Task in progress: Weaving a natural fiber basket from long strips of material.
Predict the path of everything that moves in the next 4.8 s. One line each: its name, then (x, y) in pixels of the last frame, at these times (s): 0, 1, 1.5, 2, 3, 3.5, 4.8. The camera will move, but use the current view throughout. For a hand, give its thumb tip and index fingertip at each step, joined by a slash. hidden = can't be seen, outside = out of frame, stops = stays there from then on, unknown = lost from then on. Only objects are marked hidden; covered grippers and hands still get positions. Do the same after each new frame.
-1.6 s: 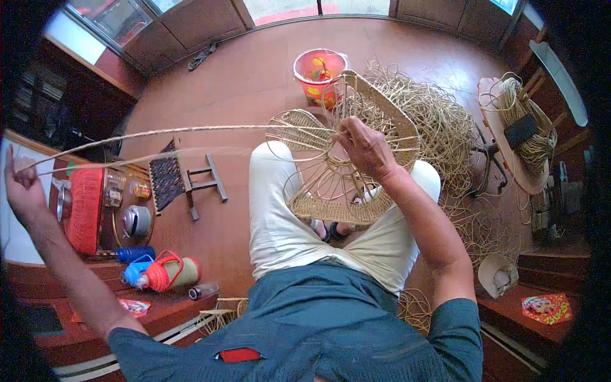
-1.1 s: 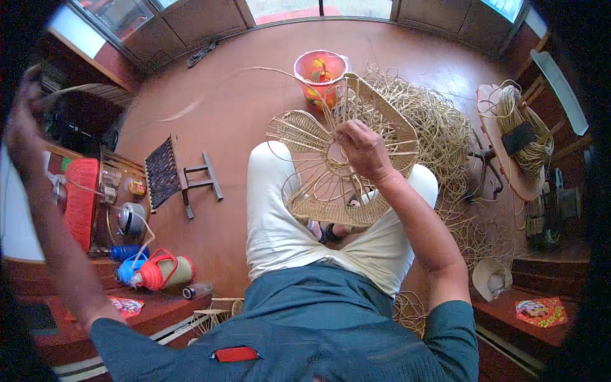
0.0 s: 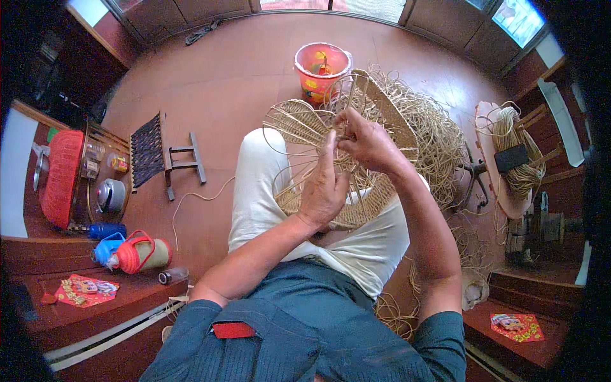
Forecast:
long fiber weaving strip: (284, 172) (307, 180) (151, 127) (149, 142) (272, 114) (290, 125) (288, 123)
left hand: (345, 172)/(327, 131) (291, 212)/(297, 185) unknown
right hand: (343, 140)/(344, 121) (334, 144)/(341, 130) (332, 136)/(342, 129) (333, 129)/(336, 126) (341, 134)/(340, 132) (341, 137)/(341, 133) (337, 140)/(339, 133)

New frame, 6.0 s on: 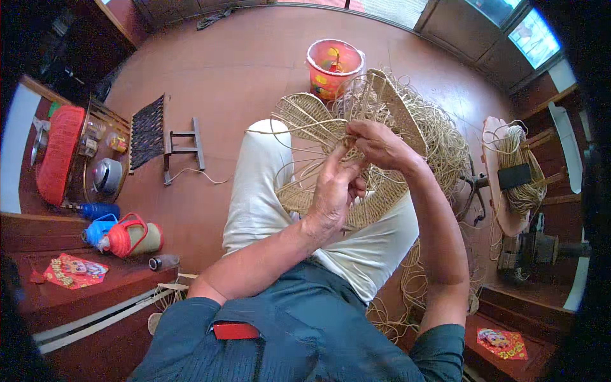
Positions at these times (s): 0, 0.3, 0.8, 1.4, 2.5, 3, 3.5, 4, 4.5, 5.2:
long fiber weaving strip: (301, 127) (305, 127) (322, 122) (298, 89) (344, 111) (340, 112) (339, 115) (325, 119) (328, 87) (319, 101)
left hand: (356, 164)/(351, 144) (337, 157)/(341, 144) (331, 100)/(328, 93) (319, 57)/(312, 54) (348, 117)/(355, 102) (338, 117)/(344, 113) (342, 122)/(333, 118) (329, 111)/(323, 119) (331, 89)/(332, 96) (308, 98)/(310, 98)
right hand: (358, 142)/(351, 136) (348, 143)/(351, 138) (345, 142)/(345, 134) (344, 142)/(344, 137) (343, 148)/(346, 138) (342, 149)/(344, 136) (343, 150)/(344, 136) (344, 141)/(344, 134) (343, 132)/(345, 132) (335, 129)/(339, 121)

